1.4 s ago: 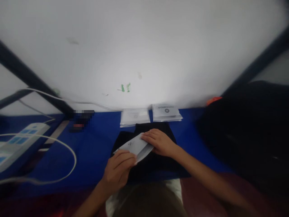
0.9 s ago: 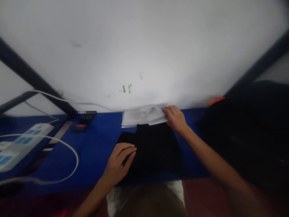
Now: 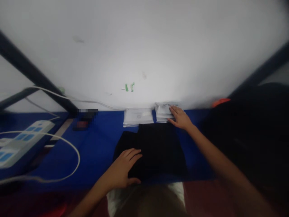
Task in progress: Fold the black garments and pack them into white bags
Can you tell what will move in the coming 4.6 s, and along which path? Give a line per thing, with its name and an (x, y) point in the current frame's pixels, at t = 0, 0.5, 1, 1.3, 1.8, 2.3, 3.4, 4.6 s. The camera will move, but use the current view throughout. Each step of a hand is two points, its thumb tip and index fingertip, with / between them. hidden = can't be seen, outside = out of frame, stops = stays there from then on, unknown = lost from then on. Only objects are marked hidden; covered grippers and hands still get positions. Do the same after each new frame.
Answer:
black garment: (152, 149) (152, 149) (152, 149) (150, 153) (153, 146) (153, 141) (153, 149) (156, 142)
left hand: (140, 184)/(143, 156) (136, 174)/(142, 159) (133, 183)/(142, 166) (126, 173)/(134, 166) (132, 146)/(130, 141) (133, 138)/(132, 133) (130, 151)/(131, 151) (150, 149)/(151, 143)
right hand: (169, 119)/(170, 108) (159, 146)/(155, 131) (161, 178)/(152, 163) (180, 171)/(164, 162) (175, 140)/(171, 137) (174, 135)/(169, 130) (181, 149)/(177, 148) (162, 152)/(159, 147)

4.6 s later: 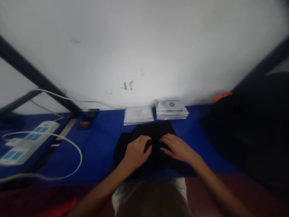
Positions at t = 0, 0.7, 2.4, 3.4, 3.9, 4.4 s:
black garment: (154, 139) (145, 144) (155, 143) (155, 142) (146, 141) (144, 139)
white bag with logo: (139, 114) (139, 114) (140, 115) (139, 115) (140, 119) (150, 127)
left hand: (149, 146)/(150, 140) (133, 143)/(130, 142) (132, 121)/(132, 119) (130, 120)/(132, 121) (134, 125)/(137, 116) (139, 143)/(145, 130)
right hand: (162, 149)/(159, 144) (158, 151)/(157, 148) (163, 146)/(155, 144) (162, 148)/(155, 143) (155, 148)/(145, 140) (157, 142)/(148, 137)

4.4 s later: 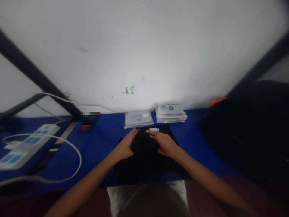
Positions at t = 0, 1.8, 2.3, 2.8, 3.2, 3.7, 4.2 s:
white bag with logo: (151, 130) (134, 141) (133, 141) (140, 138) (138, 139) (135, 139) (136, 143)
left hand: (141, 145)/(146, 133) (132, 157)/(140, 147) (135, 159)/(144, 144) (138, 161)/(145, 150) (130, 157)/(135, 156) (124, 153)/(128, 153) (127, 158)/(131, 158)
right hand: (158, 144)/(149, 139) (137, 151)/(134, 148) (139, 152)/(137, 152) unknown

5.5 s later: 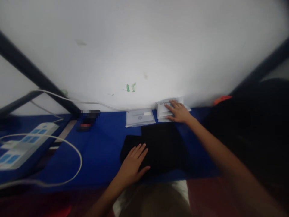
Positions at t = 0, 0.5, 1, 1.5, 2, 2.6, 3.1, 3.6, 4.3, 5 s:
black garment: (156, 150) (156, 150) (156, 150) (158, 153) (154, 148) (148, 144) (144, 147) (148, 150) (148, 147) (165, 167)
left hand: (148, 167)/(149, 150) (150, 172)/(150, 152) (131, 181)/(143, 164) (129, 150)/(131, 147) (138, 132)/(139, 131) (119, 146)/(115, 143) (125, 134)/(123, 131) (134, 148)/(130, 143) (148, 162)/(149, 149) (137, 125)/(138, 121)
right hand: (167, 117)/(166, 104) (168, 117)/(168, 103) (172, 185)/(162, 157) (182, 147)/(178, 144) (172, 130)/(168, 129) (174, 147)/(170, 139) (159, 166)/(153, 152) (165, 163)/(160, 152) (154, 165)/(148, 150) (164, 173)/(153, 166)

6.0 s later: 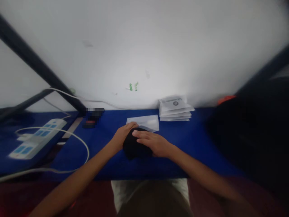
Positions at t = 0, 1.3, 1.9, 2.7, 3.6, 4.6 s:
black garment: (135, 144) hidden (153, 131) hidden hidden hidden
white bag with logo: (144, 123) (142, 134) (149, 136) (147, 141) (173, 131) (179, 126)
left hand: (135, 132)/(139, 127) (137, 155)/(143, 149) (134, 148)/(139, 146) (134, 149)/(136, 152) (152, 147)/(152, 145) (152, 131)/(151, 132)

